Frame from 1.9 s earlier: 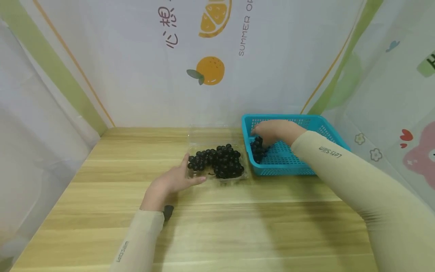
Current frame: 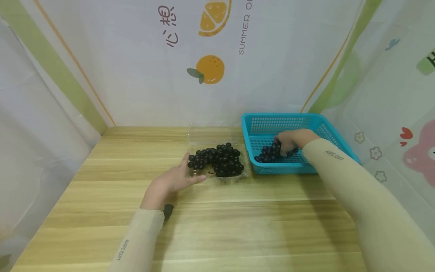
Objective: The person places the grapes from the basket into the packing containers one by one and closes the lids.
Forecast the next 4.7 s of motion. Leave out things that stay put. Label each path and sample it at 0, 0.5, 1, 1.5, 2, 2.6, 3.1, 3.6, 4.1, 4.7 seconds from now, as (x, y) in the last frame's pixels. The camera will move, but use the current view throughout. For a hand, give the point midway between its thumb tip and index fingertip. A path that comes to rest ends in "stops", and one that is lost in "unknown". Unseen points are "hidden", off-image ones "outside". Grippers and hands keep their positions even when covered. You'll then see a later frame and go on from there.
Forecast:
bunch of dark blue grapes: (273, 152) (272, 149) (272, 148) (272, 147) (272, 143) (273, 140) (271, 130) (255, 129) (235, 127) (223, 139)
right hand: (275, 147) (270, 140) (269, 141) (268, 141) (268, 137) (268, 130) (268, 119) (250, 117) (232, 115) (218, 122)

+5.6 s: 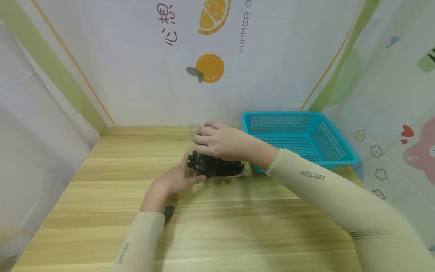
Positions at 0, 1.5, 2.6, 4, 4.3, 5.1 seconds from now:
left hand: (193, 164) (193, 164) (192, 163) (191, 163) (191, 163) (187, 133)
right hand: (199, 147) (205, 167) unknown

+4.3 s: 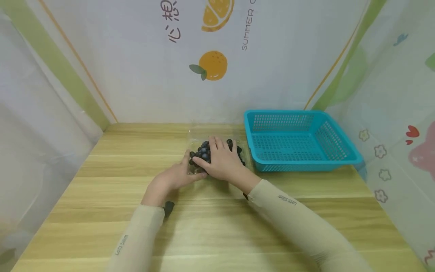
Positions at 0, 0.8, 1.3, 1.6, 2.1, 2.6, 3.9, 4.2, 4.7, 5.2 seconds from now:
clear plastic clamshell container: (219, 155) (218, 154) (217, 154) (214, 155) (208, 153) (207, 154) (209, 161) stops
left hand: (194, 161) (190, 131) (183, 128) (178, 128) (170, 125) (173, 129) (203, 159) (203, 160) (200, 161) (179, 156)
right hand: (199, 146) (222, 132) (224, 141) (222, 142) (223, 145) (237, 131) (229, 158) (232, 159) (235, 168) (233, 179)

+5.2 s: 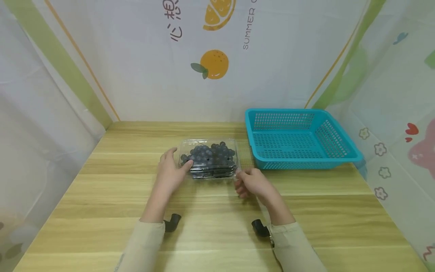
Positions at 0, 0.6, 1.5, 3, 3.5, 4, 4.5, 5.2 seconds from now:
left hand: (181, 154) (181, 169) (183, 176) (185, 174) (185, 174) (181, 178) stops

